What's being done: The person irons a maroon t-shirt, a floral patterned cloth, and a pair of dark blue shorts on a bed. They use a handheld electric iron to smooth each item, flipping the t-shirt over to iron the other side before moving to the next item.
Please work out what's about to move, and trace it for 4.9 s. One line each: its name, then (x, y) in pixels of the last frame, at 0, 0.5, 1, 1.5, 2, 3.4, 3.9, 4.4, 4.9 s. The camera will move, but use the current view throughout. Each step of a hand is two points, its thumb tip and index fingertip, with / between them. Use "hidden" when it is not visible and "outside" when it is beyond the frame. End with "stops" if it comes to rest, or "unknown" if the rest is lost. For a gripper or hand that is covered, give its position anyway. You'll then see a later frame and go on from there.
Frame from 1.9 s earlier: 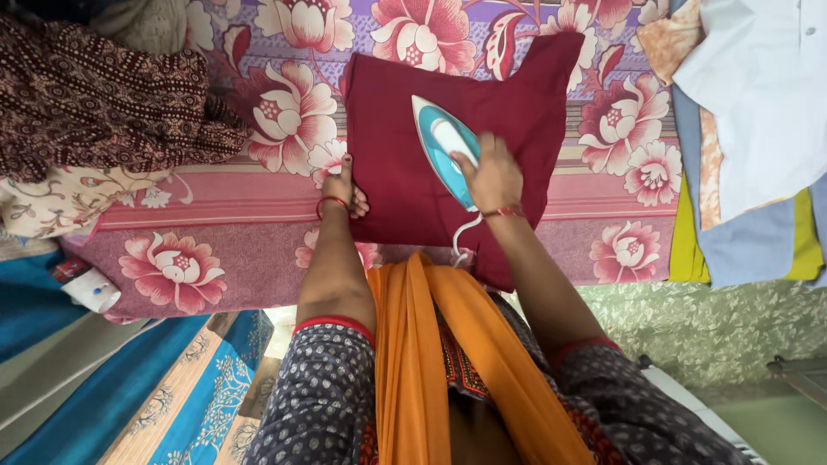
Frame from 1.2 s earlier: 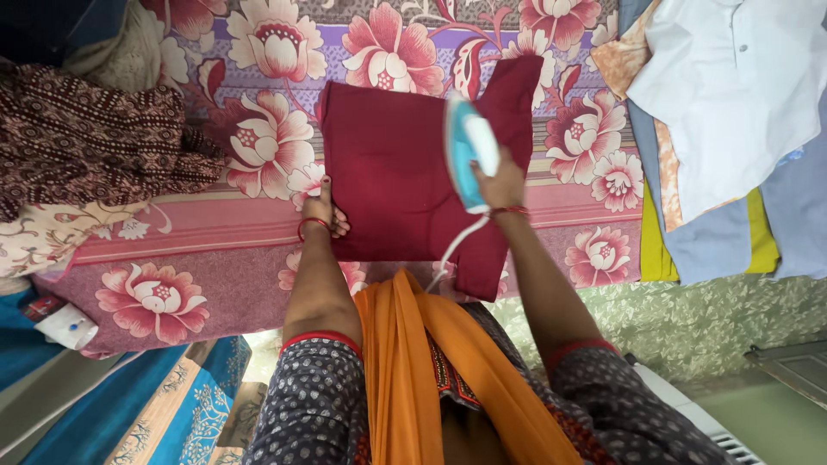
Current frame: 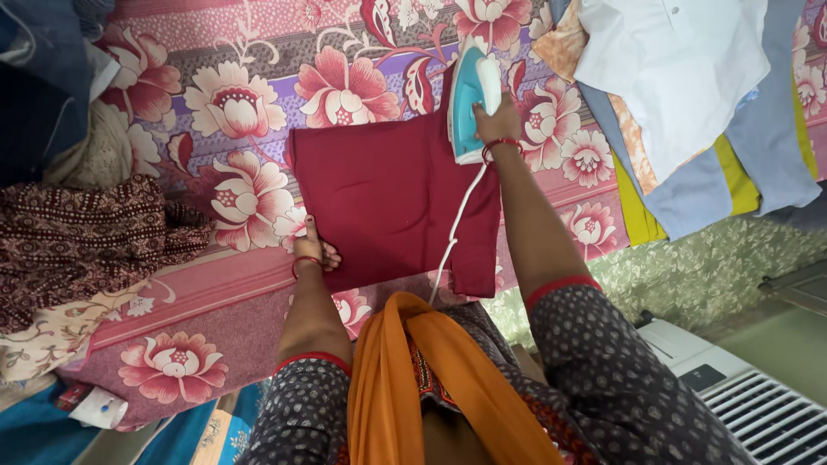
teal and white electric iron: (473, 101) (461, 158) (440, 237) (440, 238) (437, 238) (438, 232) (436, 214) (441, 207) (446, 206)
left hand: (305, 213)/(329, 249) (313, 211)/(331, 243) (337, 239)/(327, 243) (320, 244)/(318, 249) (324, 239)/(324, 244) (316, 228)/(318, 234) (359, 279)/(355, 267) (354, 266)/(349, 256) (353, 262)/(346, 251)
right hand: (474, 104)/(492, 102) (460, 166)/(476, 155) (454, 250)/(456, 229) (455, 248)/(452, 224) (451, 247)/(449, 227) (452, 241)/(450, 221) (446, 223)/(453, 204) (450, 216)/(454, 198) (455, 216)/(461, 195)

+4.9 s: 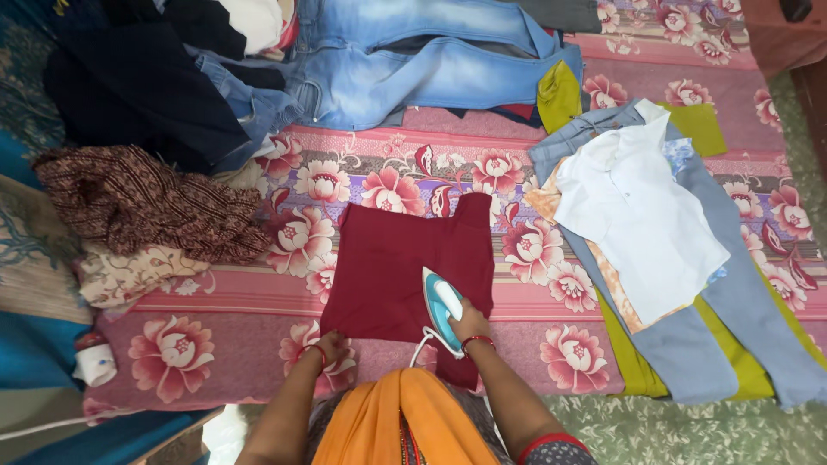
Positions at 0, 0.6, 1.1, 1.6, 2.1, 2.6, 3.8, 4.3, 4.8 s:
teal and white electric iron: (445, 307) (441, 306) (438, 304) (437, 306) (441, 305) (440, 305) (432, 289) (428, 281) (430, 283)
left hand: (354, 348)/(351, 337) (344, 339)/(342, 329) (380, 239)/(385, 231) (386, 288)/(386, 281) (382, 290)/(382, 283) (387, 270)/(390, 262) (391, 265)/(394, 253) (382, 255)/(384, 245) (372, 259)/(374, 249)
right hand: (451, 316)/(459, 301) (446, 314)/(456, 299) (443, 316)/(453, 300) (444, 318)/(454, 303) (448, 317)/(457, 302) (446, 316)/(454, 302) (439, 299)/(446, 285) (436, 292)/(444, 280) (437, 292)/(446, 265)

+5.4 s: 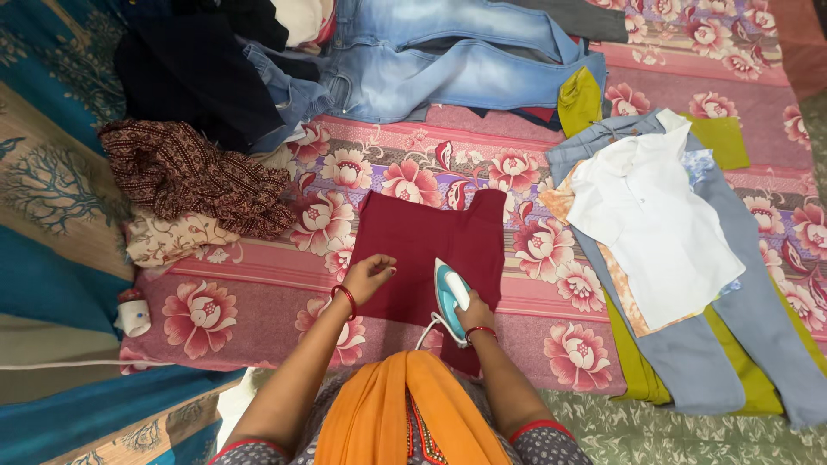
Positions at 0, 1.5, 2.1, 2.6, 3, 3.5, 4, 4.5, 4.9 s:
teal and white electric iron: (452, 297) (457, 318) (477, 295) (444, 288) (396, 328) (495, 318) (401, 336) (497, 338) (419, 339)
left hand: (393, 271)/(392, 263) (379, 321)/(375, 312) (363, 345)/(357, 323) (357, 325)/(350, 328) (343, 335)/(347, 333) (369, 339)/(365, 344) (364, 336)/(361, 343) (358, 333)/(356, 339) (364, 335)/(355, 341)
right hand: (457, 306)/(467, 295) (460, 331)/(470, 317) (482, 312)/(495, 303) (445, 305)/(455, 292) (397, 351)/(401, 334) (497, 334)/(508, 332) (407, 362)/(412, 345) (495, 357)/(506, 352) (414, 362)/(426, 344)

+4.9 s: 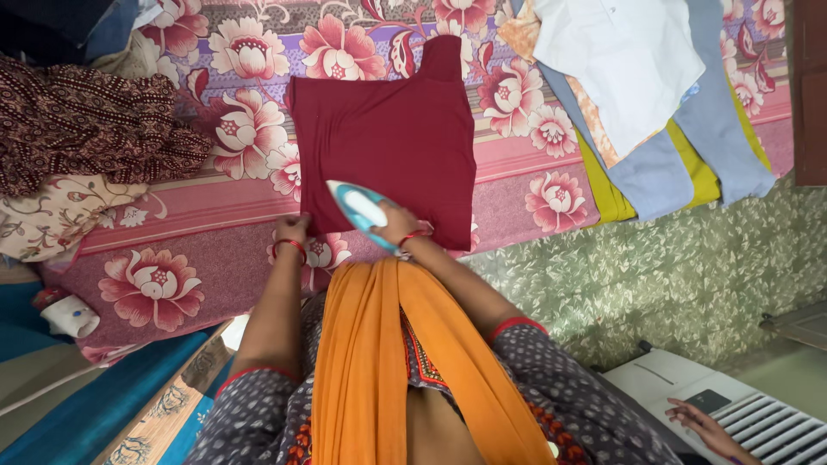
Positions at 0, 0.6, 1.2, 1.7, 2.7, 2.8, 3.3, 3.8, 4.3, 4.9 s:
teal and white electric iron: (364, 213) (264, 201) (203, 203) stops
maroon t-shirt: (385, 151) (385, 151) (385, 151) (385, 151) (347, 135) (331, 132) (325, 176) (505, 124) outside (669, 1)
left hand: (310, 212)/(303, 220) (268, 194)/(254, 197) (334, 208)/(327, 190) (344, 232)/(330, 211) (378, 187)/(378, 189) (376, 177)/(374, 179) (406, 203)/(409, 186) (555, 173)/(567, 146) (767, 107)/(807, 74) outside
right hand: (371, 228)/(380, 205) (367, 199)/(355, 190) (575, 273)/(564, 281) (483, 151)/(504, 144) (398, 200)/(404, 189) (370, 208)/(367, 192) (387, 149)/(370, 157) (578, 109)/(570, 101) outside outside

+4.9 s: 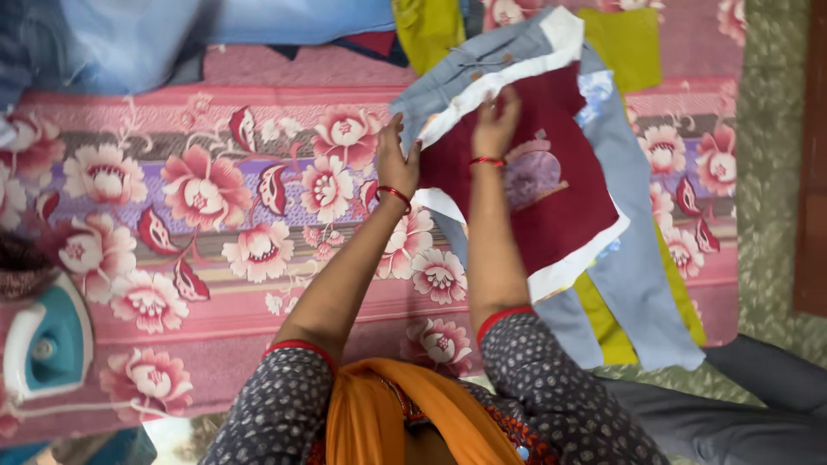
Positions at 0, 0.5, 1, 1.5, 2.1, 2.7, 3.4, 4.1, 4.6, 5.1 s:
maroon t-shirt: (527, 174) (455, 191) stops
left hand: (416, 145)/(399, 117) (233, 235)/(200, 212) (60, 299)/(13, 283) (8, 288)/(16, 289) outside (116, 367)/(44, 327) outside (158, 310)/(111, 267) (152, 309)/(144, 291) (105, 285)/(86, 248)
right hand: (487, 92)/(502, 84) (268, 230)/(265, 211) (107, 291)/(94, 279) outside outside (191, 242)/(159, 246) (275, 266)/(269, 237) (217, 321)/(209, 299) (215, 299)/(217, 281) (205, 267)/(212, 258)

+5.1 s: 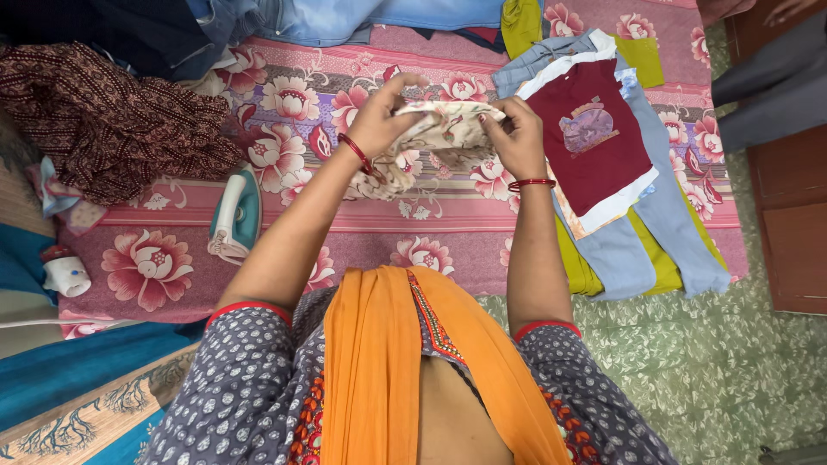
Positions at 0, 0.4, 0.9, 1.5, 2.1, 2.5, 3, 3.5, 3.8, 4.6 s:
cream floral cloth: (433, 139) (423, 148) (458, 125) (429, 140) (432, 140) (458, 147) (387, 159) (376, 202) (379, 207) (381, 228)
left hand: (424, 116)/(426, 86) (401, 122)/(421, 117) (400, 146)/(417, 145) (416, 114)/(418, 106) (392, 121)/(397, 113) (430, 149)/(429, 137) (344, 175)/(322, 161) (322, 248)/(297, 248) (321, 240)/(315, 246) (332, 277)/(308, 272)
right hand: (484, 118)/(488, 113) (499, 110)/(503, 109) (508, 105)/(506, 108) (483, 131)/(493, 118) (489, 128)/(502, 120) (521, 126)/(527, 121) (404, 115)/(397, 88) (433, 247)/(439, 247) (416, 252)/(422, 261) (439, 268)/(457, 252)

